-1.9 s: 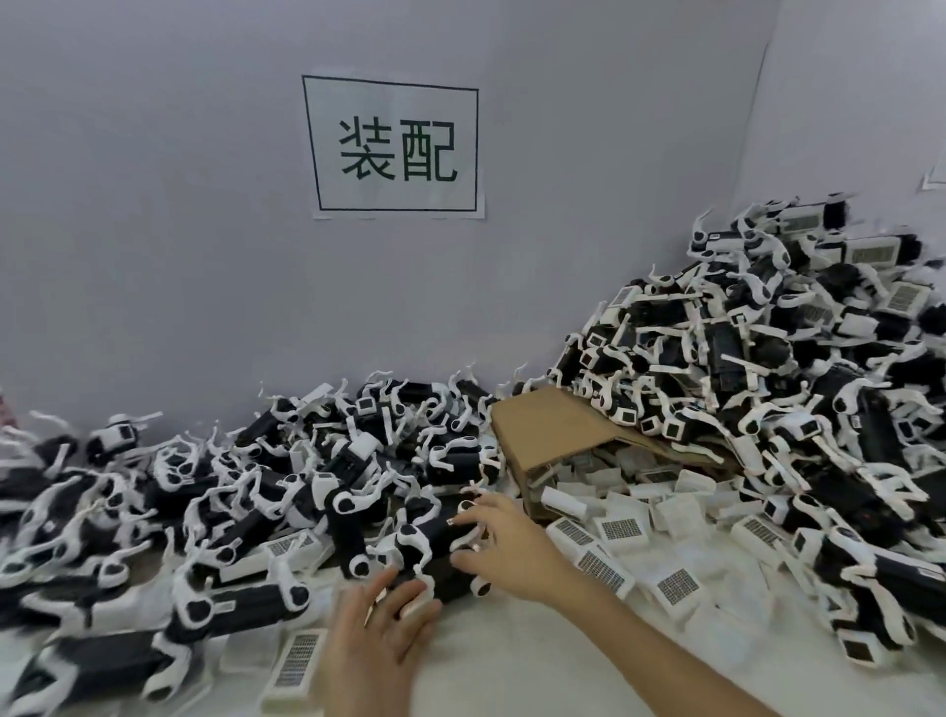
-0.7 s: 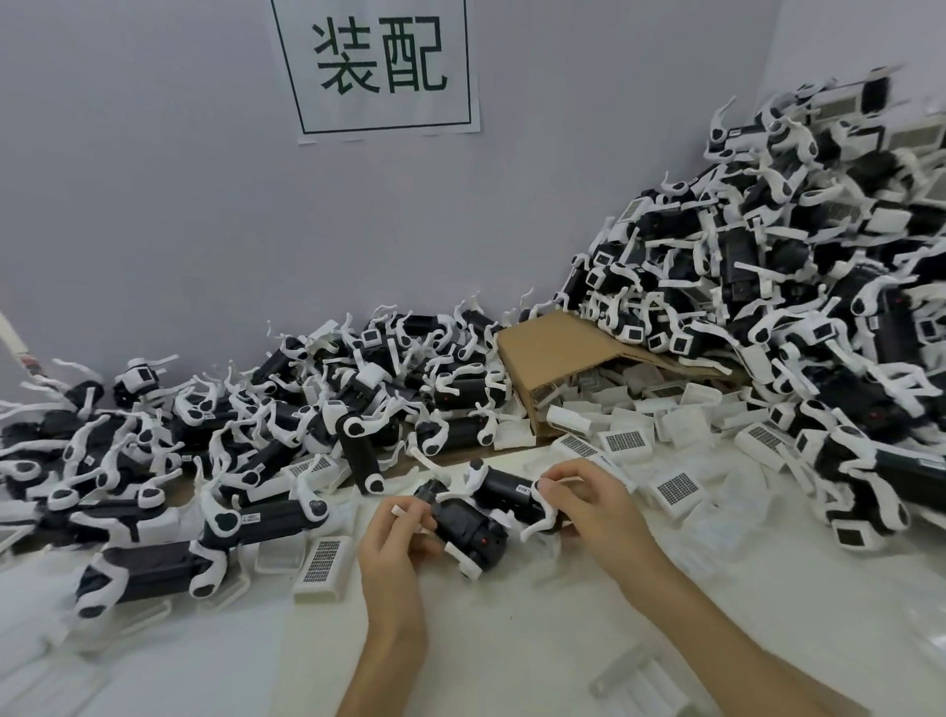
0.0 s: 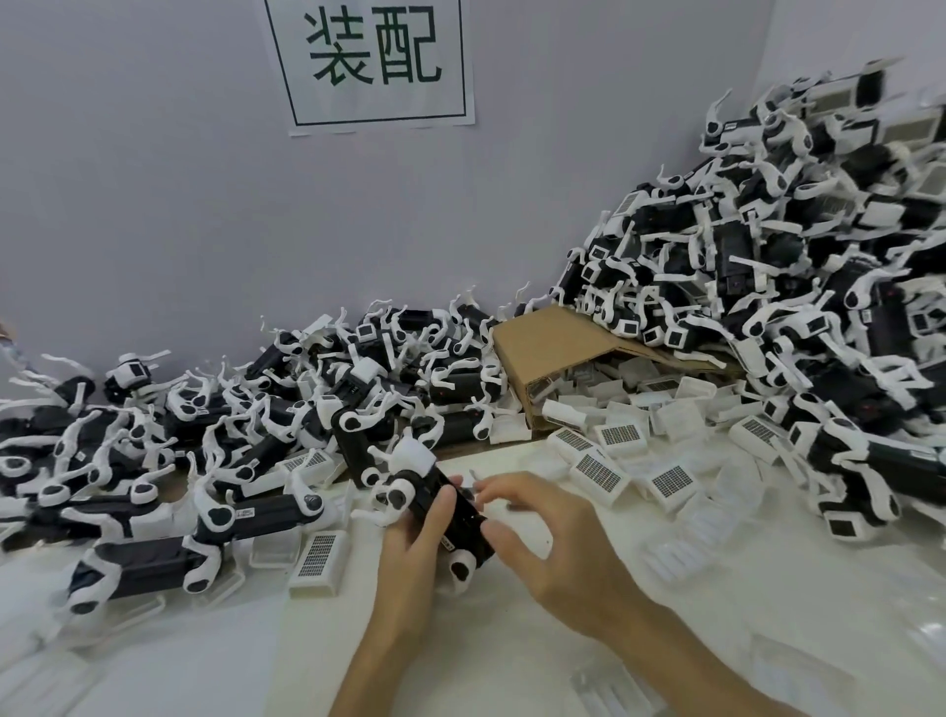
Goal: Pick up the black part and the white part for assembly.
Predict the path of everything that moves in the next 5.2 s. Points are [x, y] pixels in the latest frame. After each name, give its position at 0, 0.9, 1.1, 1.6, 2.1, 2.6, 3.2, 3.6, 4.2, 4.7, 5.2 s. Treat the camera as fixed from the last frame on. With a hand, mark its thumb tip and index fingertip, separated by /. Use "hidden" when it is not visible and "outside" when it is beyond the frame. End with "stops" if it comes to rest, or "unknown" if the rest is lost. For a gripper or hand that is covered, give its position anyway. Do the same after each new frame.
black and white robot dog body: [442, 512] [442, 510] [444, 511] [473, 519] [475, 525] [476, 518] [478, 518] [481, 515] [482, 516] [496, 518] [497, 516]
white cover with black grid: [599, 476] [547, 534] [548, 521] [506, 504] [491, 515] [480, 507] [480, 514] [485, 510] [487, 516] [501, 528] [501, 518]
left hand: [450, 488]/[463, 480] [422, 482]/[465, 492] [427, 490]/[468, 494] [467, 499]/[493, 511] [473, 497]/[497, 504] [447, 490]/[504, 502] [471, 492]/[505, 511] [465, 496]/[505, 505] [470, 492]/[506, 502] [489, 504]/[512, 518] [524, 539]/[519, 520]
right hand: [485, 517]/[476, 495] [518, 519]/[520, 497] [523, 530]/[518, 505] [498, 499]/[511, 489] [501, 502]/[498, 502] [492, 496]/[476, 514] [481, 502]/[486, 502] [468, 538]/[475, 494] [474, 535]/[473, 499] [490, 490]/[481, 499] [497, 483]/[484, 503]

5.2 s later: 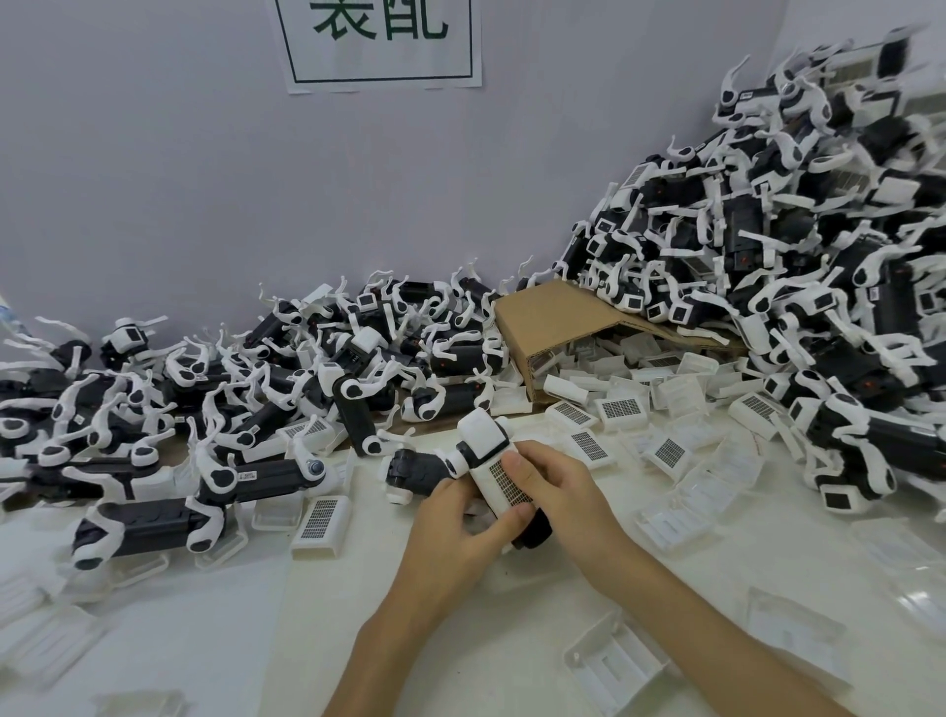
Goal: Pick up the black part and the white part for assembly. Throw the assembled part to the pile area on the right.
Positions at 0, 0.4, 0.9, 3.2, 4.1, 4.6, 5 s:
black and white robot dog body: [500, 482] [499, 482] [513, 506] hidden hidden hidden hidden
black and white robot dog body: [418, 472] [418, 472] [418, 472] [484, 458] [469, 471] [471, 474] [483, 475]
white cover with black grid: [504, 483] [503, 483] [516, 512] hidden hidden hidden hidden
white cover with black grid: [588, 448] [588, 448] [588, 448] [588, 448] [588, 448] [527, 453] [510, 447]
left hand: [527, 504]/[522, 487] [523, 503]/[518, 481] [531, 535]/[523, 490] [410, 448]/[437, 455] [441, 449]/[471, 461] [455, 457]/[479, 460] [479, 483]/[492, 472]
right hand: [500, 450]/[486, 470] [500, 454]/[512, 457] [511, 461]/[508, 439] [505, 513]/[507, 412] [565, 482]/[571, 438] [543, 452]/[533, 434] [530, 461]/[523, 441]

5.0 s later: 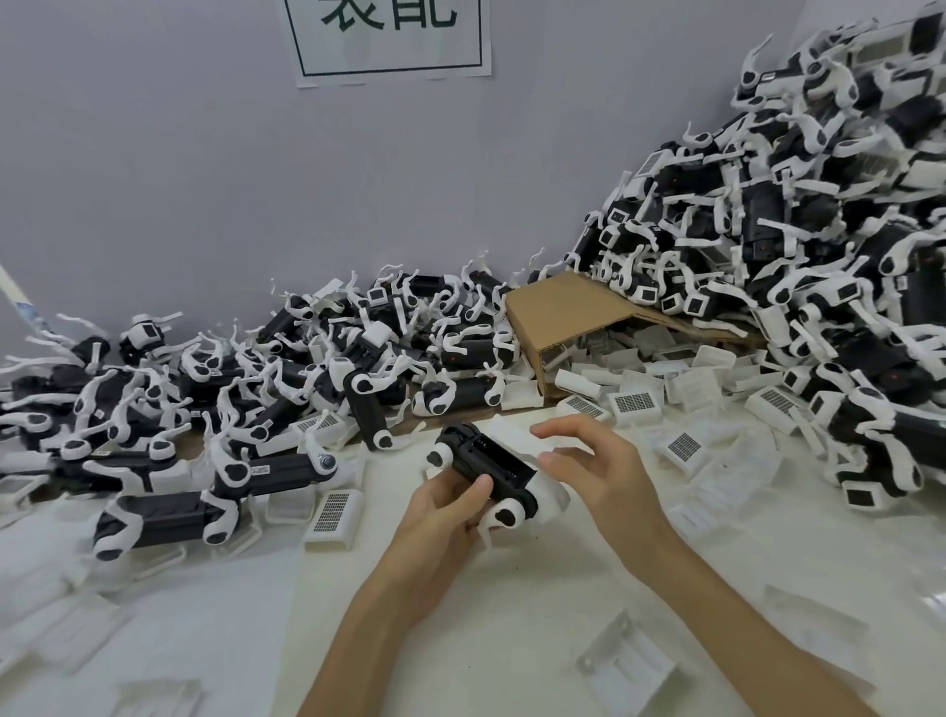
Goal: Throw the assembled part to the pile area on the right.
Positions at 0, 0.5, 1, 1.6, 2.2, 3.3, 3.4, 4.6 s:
black and white robot dog body: [492, 472] [500, 488] [484, 489] [488, 477] [495, 472] [489, 476] [488, 477] [501, 472]
white cover with black grid: [520, 442] [533, 469] [491, 465] [477, 451] [489, 447] [483, 450] [482, 451] [512, 458]
left hand: [490, 479]/[503, 468] [493, 461]/[517, 498] [474, 444]/[513, 449] [471, 446]/[510, 456] [474, 455]/[508, 457] [484, 452]/[506, 449] [483, 453]/[506, 451] [501, 470]/[517, 480]
right hand: [541, 457]/[534, 436] [553, 493]/[508, 439] [537, 491]/[475, 454] [488, 518]/[487, 440] [494, 511]/[502, 445] [488, 514]/[483, 434] [489, 516]/[482, 439] [496, 505]/[500, 428]

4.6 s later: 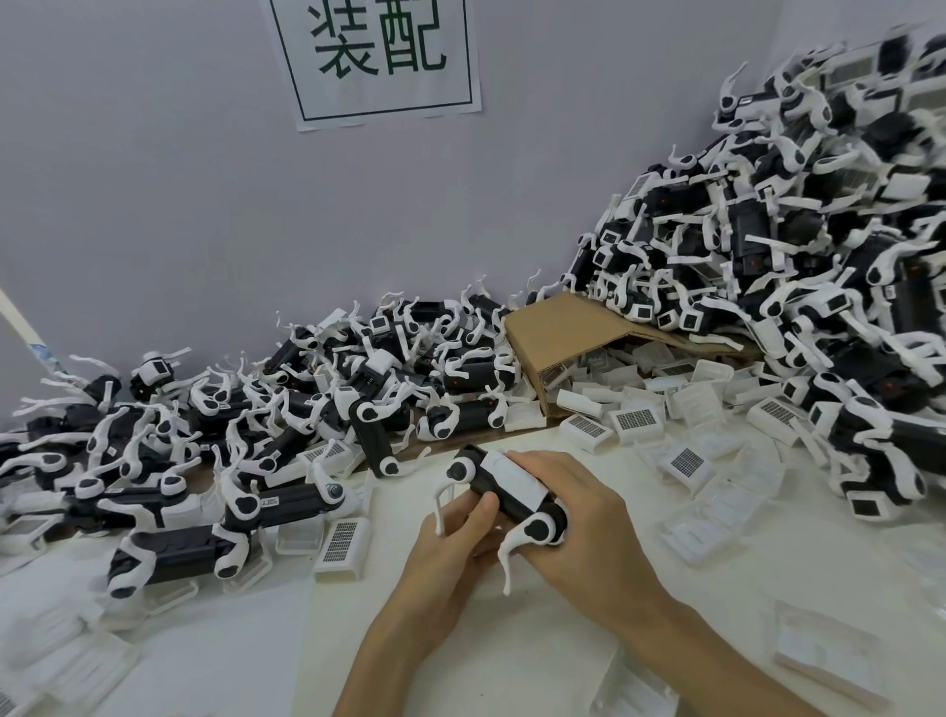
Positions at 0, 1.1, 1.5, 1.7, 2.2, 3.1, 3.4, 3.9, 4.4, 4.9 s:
black and white robot dog body: [506, 495] [510, 495] [453, 504] [473, 521] [509, 486] [527, 489] [502, 510] [508, 500] [516, 531] [557, 325]
white cover with black grid: [514, 480] [521, 481] [454, 476] [475, 503] [533, 473] [537, 480] [507, 507] [512, 500] [518, 518] [573, 306]
left hand: [505, 493]/[522, 502] [494, 490]/[524, 503] [470, 501]/[481, 493] [415, 502]/[462, 512] [496, 493]/[522, 526] [501, 484]/[538, 506] [474, 482]/[514, 487] [476, 475]/[523, 476] [509, 499]/[537, 517] [420, 459]/[484, 495]
right hand: [502, 528]/[502, 452] [519, 521]/[510, 459] [507, 565]/[461, 481] [511, 533]/[478, 466] [510, 505]/[516, 454] [541, 461]/[534, 464] [500, 502]/[489, 499] [512, 492]/[495, 484] [545, 468]/[526, 461] [614, 275]/[586, 292]

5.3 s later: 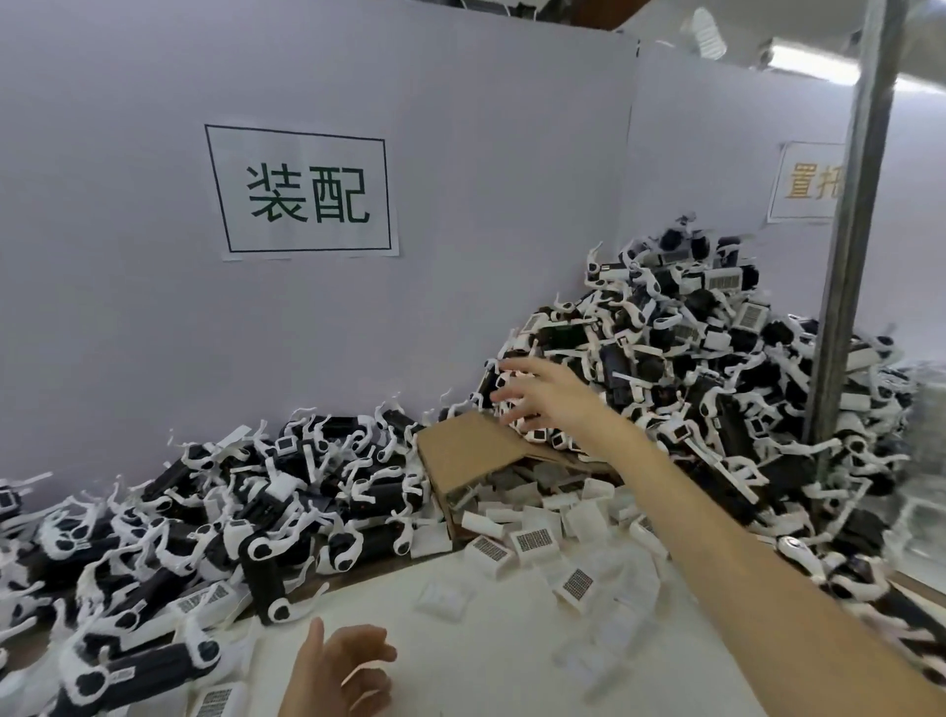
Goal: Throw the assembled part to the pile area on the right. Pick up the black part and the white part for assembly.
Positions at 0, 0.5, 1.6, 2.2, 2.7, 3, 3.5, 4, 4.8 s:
black and white robot dog body: [684, 241] [635, 251] stops
black and white robot dog body: [368, 543] [368, 543] [344, 654] [312, 669] [308, 670] [309, 663] [350, 658] [385, 639] [383, 618]
white cover with black grid: outside outside outside outside outside outside [426, 629] [421, 608] [457, 590]
left hand: [322, 603]/[383, 640] [317, 612]/[376, 633] [326, 615]/[362, 620] [306, 613]/[323, 634] [300, 616]/[316, 637] [293, 618]/[326, 631] [316, 630]/[355, 619] [371, 648]/[401, 628] [382, 616]/[399, 601]
right hand: [505, 382]/[498, 363] [378, 543]/[398, 467] [385, 644]/[383, 586] outside outside outside [437, 628]/[422, 601] [437, 617]/[422, 600] [457, 602]/[458, 564]

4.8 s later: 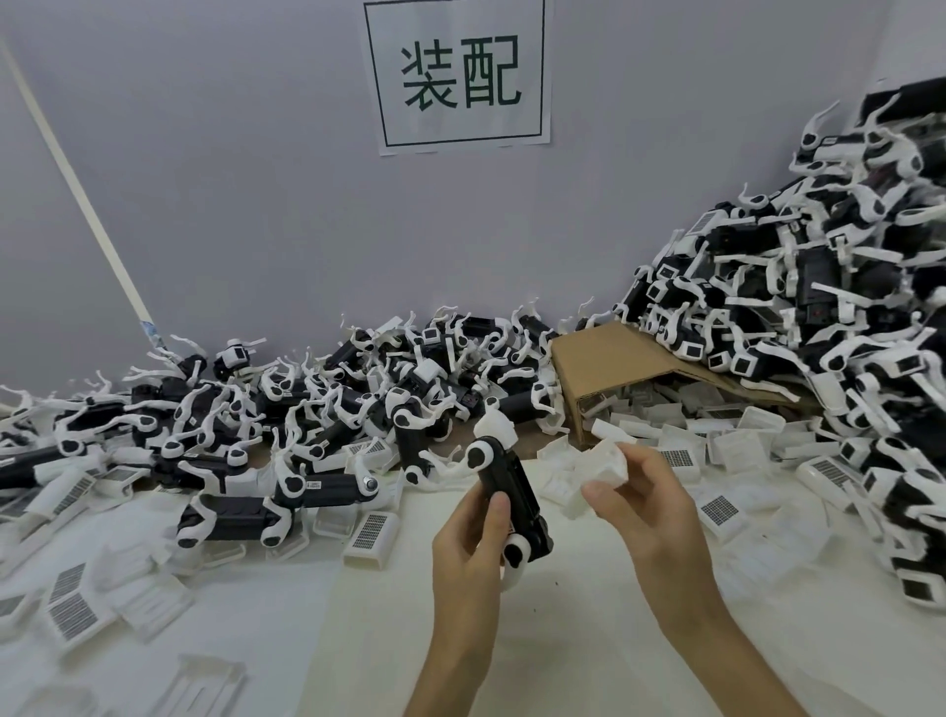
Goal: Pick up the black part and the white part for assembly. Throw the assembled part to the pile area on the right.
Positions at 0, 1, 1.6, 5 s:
black and white robot dog body: [510, 491] [537, 509] [527, 527] hidden
white cover with black grid: [587, 478] [542, 505] [534, 527] hidden
left hand: [511, 484]/[528, 476] [568, 517]/[571, 495] [529, 501]/[547, 494] unknown
right hand: [586, 488]/[590, 455] [549, 500]/[535, 484] [529, 529]/[528, 500] unknown

